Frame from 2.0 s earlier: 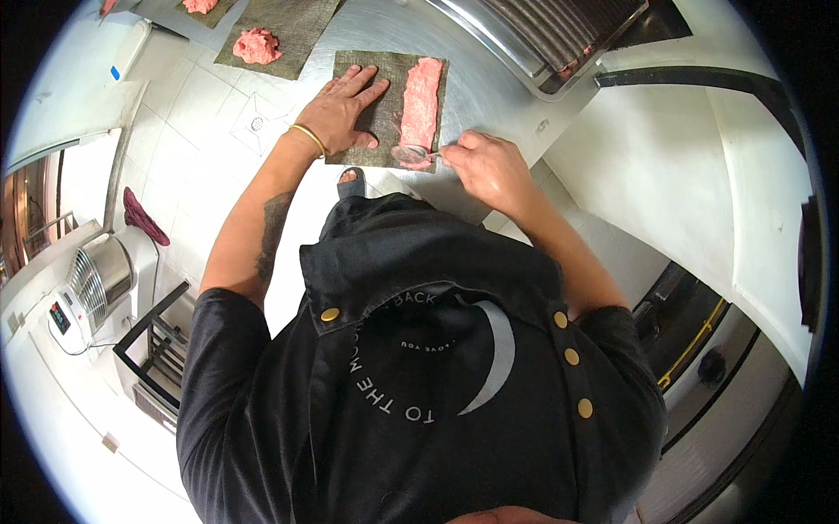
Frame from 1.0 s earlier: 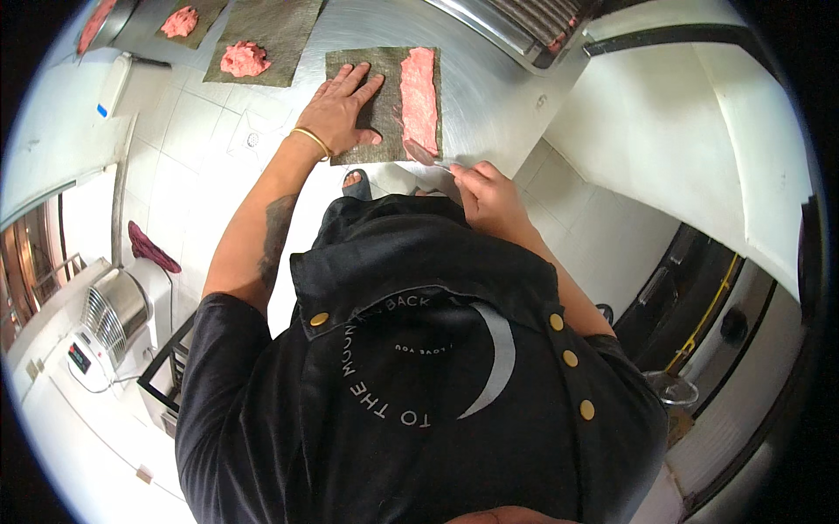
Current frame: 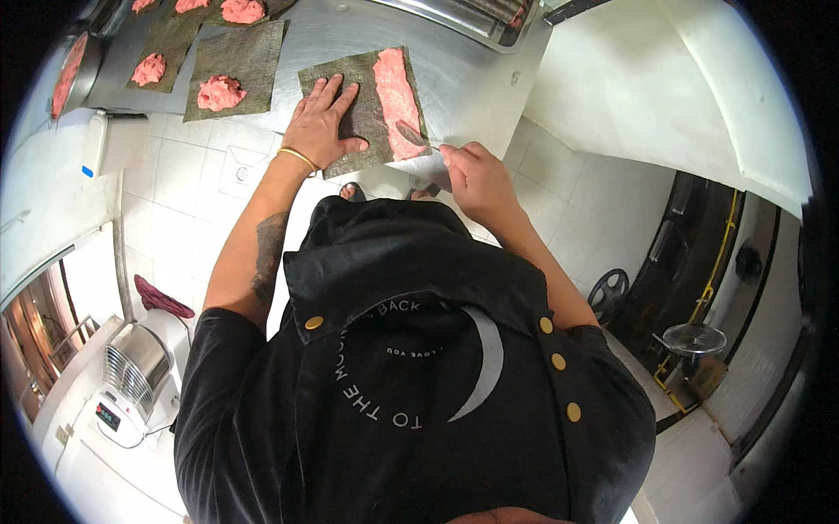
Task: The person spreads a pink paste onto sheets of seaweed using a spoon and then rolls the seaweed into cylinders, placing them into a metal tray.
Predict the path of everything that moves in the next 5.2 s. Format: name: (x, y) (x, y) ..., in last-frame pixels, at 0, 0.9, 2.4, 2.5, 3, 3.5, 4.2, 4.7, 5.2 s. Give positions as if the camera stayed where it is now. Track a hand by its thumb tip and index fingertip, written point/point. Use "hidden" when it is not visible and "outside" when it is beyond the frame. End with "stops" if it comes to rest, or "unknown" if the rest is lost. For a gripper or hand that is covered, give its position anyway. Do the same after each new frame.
metal spoon: (426, 144) (418, 132) (419, 85) (430, 56) (446, 88) (422, 115) (436, 106) (402, 101) (433, 124)
seaweed sheet with pink paste strip: (367, 113) (369, 120) (373, 117) (375, 116) (379, 109) (388, 93) (420, 99) (410, 91) (410, 91)
right hand: (451, 164)/(443, 151) (454, 141)/(437, 137) (460, 83)/(441, 74) (469, 67)/(450, 59) (478, 95)/(462, 89) (449, 118)/(438, 112) (468, 106)/(458, 103) (425, 86)/(414, 86) (456, 109)/(445, 109)

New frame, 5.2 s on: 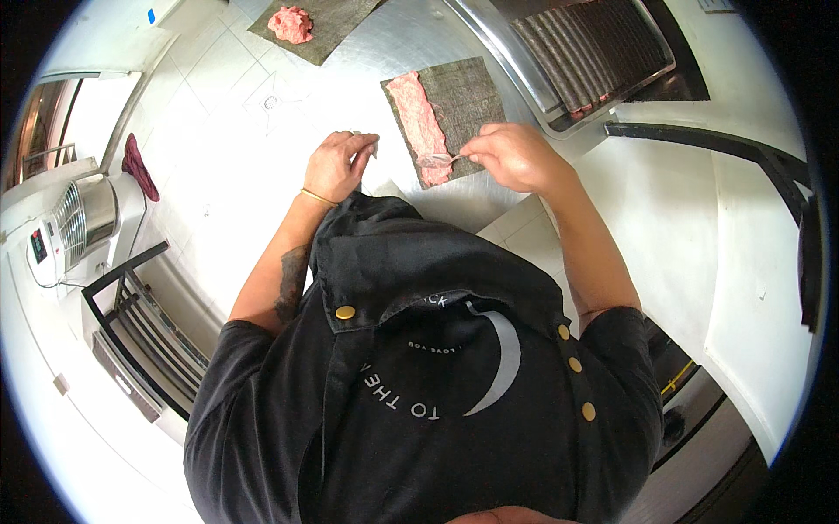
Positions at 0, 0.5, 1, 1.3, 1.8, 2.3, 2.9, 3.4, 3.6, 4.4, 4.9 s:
metal spoon: (448, 159) (451, 159) (446, 162) (448, 180) (458, 183) (474, 170) (484, 180) (440, 195) (437, 192) (428, 160) (431, 169)
left hand: (370, 148)/(374, 138) (365, 149)/(373, 135) (363, 151)/(373, 135) (362, 156)/(372, 135) (367, 164)/(382, 144) (384, 176)/(409, 162) (391, 184)/(413, 161) (395, 178)/(421, 164) stops
right hand: (475, 157)/(467, 152) (478, 164)/(469, 155) (470, 172)/(460, 162) (474, 191)/(463, 182) (487, 199)/(477, 188) (502, 190)/(488, 177) (495, 204)/(493, 185) (442, 241)/(447, 221) (434, 237)/(441, 217) (426, 196)/(432, 175) (431, 207)/(437, 185)

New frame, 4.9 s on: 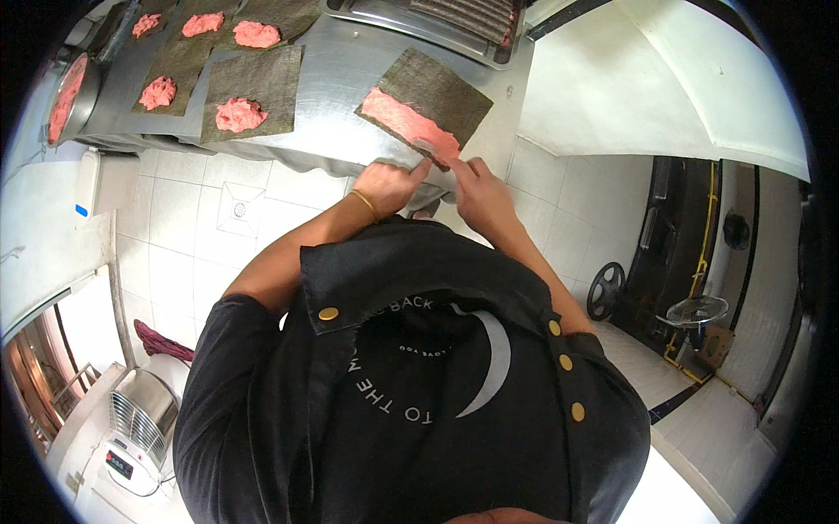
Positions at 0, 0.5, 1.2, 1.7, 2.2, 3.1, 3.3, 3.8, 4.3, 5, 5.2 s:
metal spoon: (438, 155) (457, 114) (454, 169) (451, 168) (441, 161) (433, 141) (445, 127) (437, 149) (429, 147) (441, 165) (437, 164)
left hand: (409, 183)/(425, 159) (410, 183)/(417, 164) (383, 182)/(398, 155) (384, 181)/(398, 155) (384, 183)/(390, 159) (382, 187)/(390, 157) (380, 190)/(387, 157) (381, 192)/(388, 157) (379, 193)/(381, 161) (333, 276)/(320, 267) (337, 252)/(324, 245)
right hand: (459, 183)/(451, 163) (476, 140)/(471, 123) (471, 199)/(467, 181) (490, 196)/(480, 183) (475, 173)/(466, 164) (449, 139)/(450, 137) (464, 126)/(465, 127) (458, 143)/(460, 141) (447, 140)/(446, 139) (459, 152)/(456, 149) (457, 157)/(456, 155)

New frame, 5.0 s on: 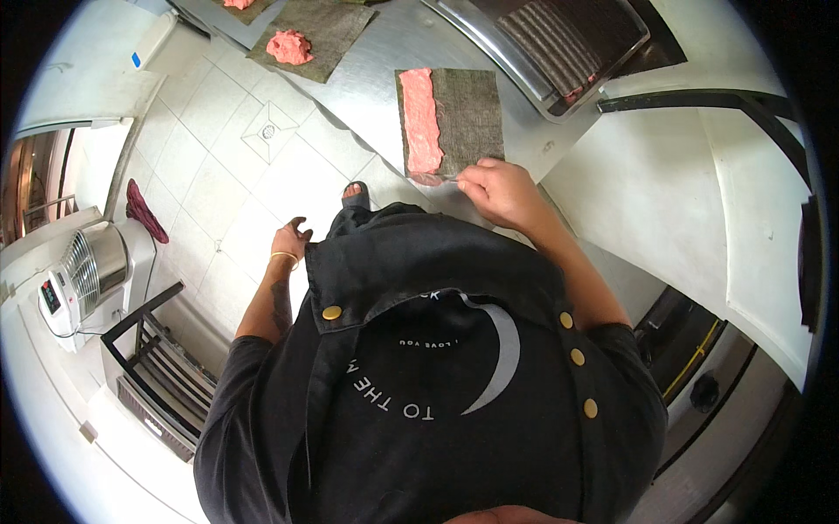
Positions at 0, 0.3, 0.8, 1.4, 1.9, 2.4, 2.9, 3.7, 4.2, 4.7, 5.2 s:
metal spoon: (442, 179) (439, 177) (463, 160) (448, 176) (478, 171) (463, 138) (454, 160) (445, 167) (449, 156) (461, 125) (438, 135)
seaweed sheet with pink paste strip: (450, 123) (450, 123) (450, 123) (452, 121) (451, 121) (450, 122) (450, 122) (451, 121) (449, 121) (439, 132) (445, 140)
left hand: (308, 232)/(301, 218) (320, 212)/(314, 200) (378, 192)/(384, 175) (387, 192)/(404, 175) (388, 188)/(404, 175) (388, 190)/(405, 174) (388, 193)/(405, 174) (382, 200)/(402, 173) (380, 197)/(400, 173) (346, 139)/(360, 126) (405, 192)/(411, 164)
right hand: (465, 177)/(465, 173) (461, 180)/(462, 179) (482, 170)/(480, 168) (477, 197)/(469, 187) (497, 195)/(494, 183) (485, 151)/(487, 149) (477, 171)/(478, 168) (472, 179)/(474, 175) (474, 156)/(477, 156) (479, 139)/(482, 136) (459, 141)/(458, 136)

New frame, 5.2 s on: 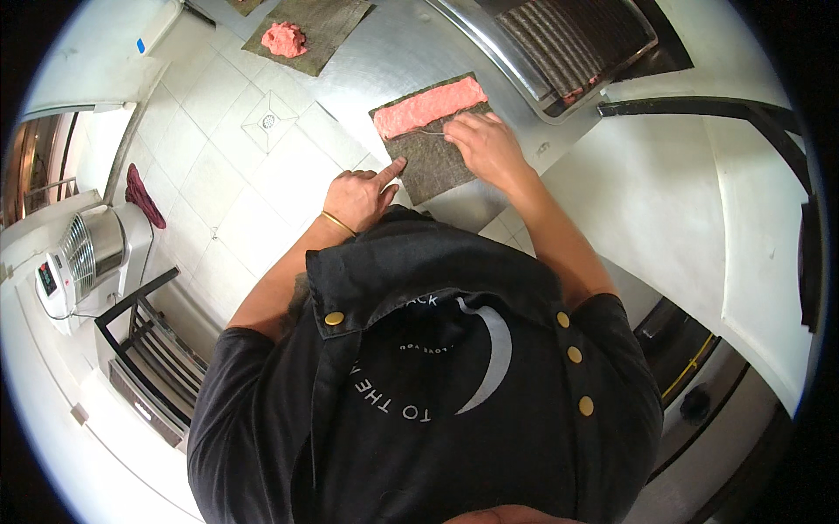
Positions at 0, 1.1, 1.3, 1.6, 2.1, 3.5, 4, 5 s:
metal spoon: (430, 132) (473, 113) (414, 133) (421, 126) (420, 124) (457, 108) (429, 125) (428, 128)
left hand: (395, 189)/(401, 161) (385, 199)/(397, 157) (384, 207)/(398, 159) (380, 207)/(397, 160) (381, 209)/(395, 158) (373, 208)/(387, 158) stops
right hand: (450, 139)/(450, 134) (480, 134)/(477, 119) (436, 148)/(431, 136) (442, 143)/(437, 130) (440, 144)/(434, 128) (466, 123)/(461, 113) (440, 138)/(440, 134) (439, 147)/(440, 142)

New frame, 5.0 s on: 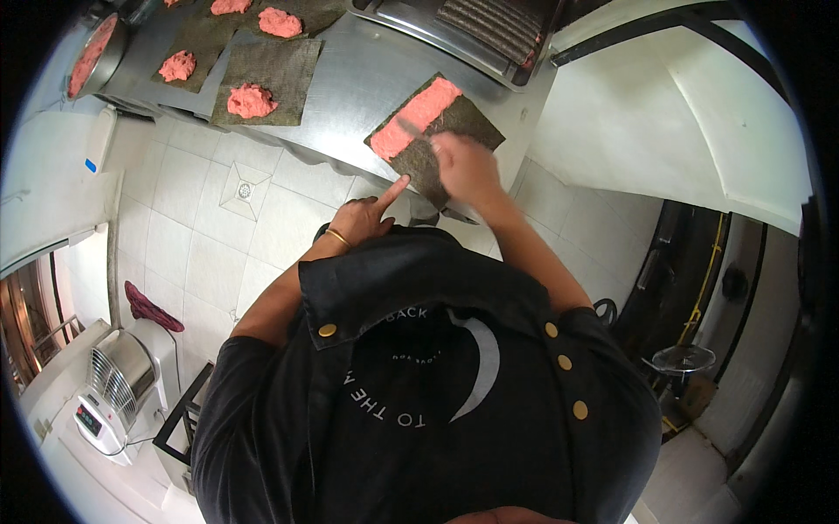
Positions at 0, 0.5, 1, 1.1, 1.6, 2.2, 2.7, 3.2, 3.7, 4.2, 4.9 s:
metal spoon: (422, 136) (398, 168) (467, 105) (439, 114) (423, 118) (488, 63) (482, 93) (500, 112) stops
seaweed sheet with pink paste strip: (434, 138) (432, 137) (424, 141) (424, 142) (419, 142) (397, 147) (399, 147) (395, 147) (403, 151) stops
left hand: (388, 223)/(400, 175) (388, 223)/(398, 175) (383, 226)/(389, 179) (382, 227)/(388, 179) (381, 228)/(384, 180) (340, 193)/(341, 158) (356, 178)/(352, 189) (349, 155)/(337, 167) (384, 89)/(409, 90) (382, 85)/(409, 84) (373, 98)/(405, 101)
right hand: (436, 149)/(434, 145) (419, 174)/(413, 168) (478, 119)/(471, 108) (451, 131)/(444, 121) (442, 127)/(435, 119) (493, 77)/(488, 78) (478, 98)/(478, 93) (442, 152)/(454, 145) (385, 185)/(396, 163) (395, 175)/(406, 160) (397, 178)/(408, 156)

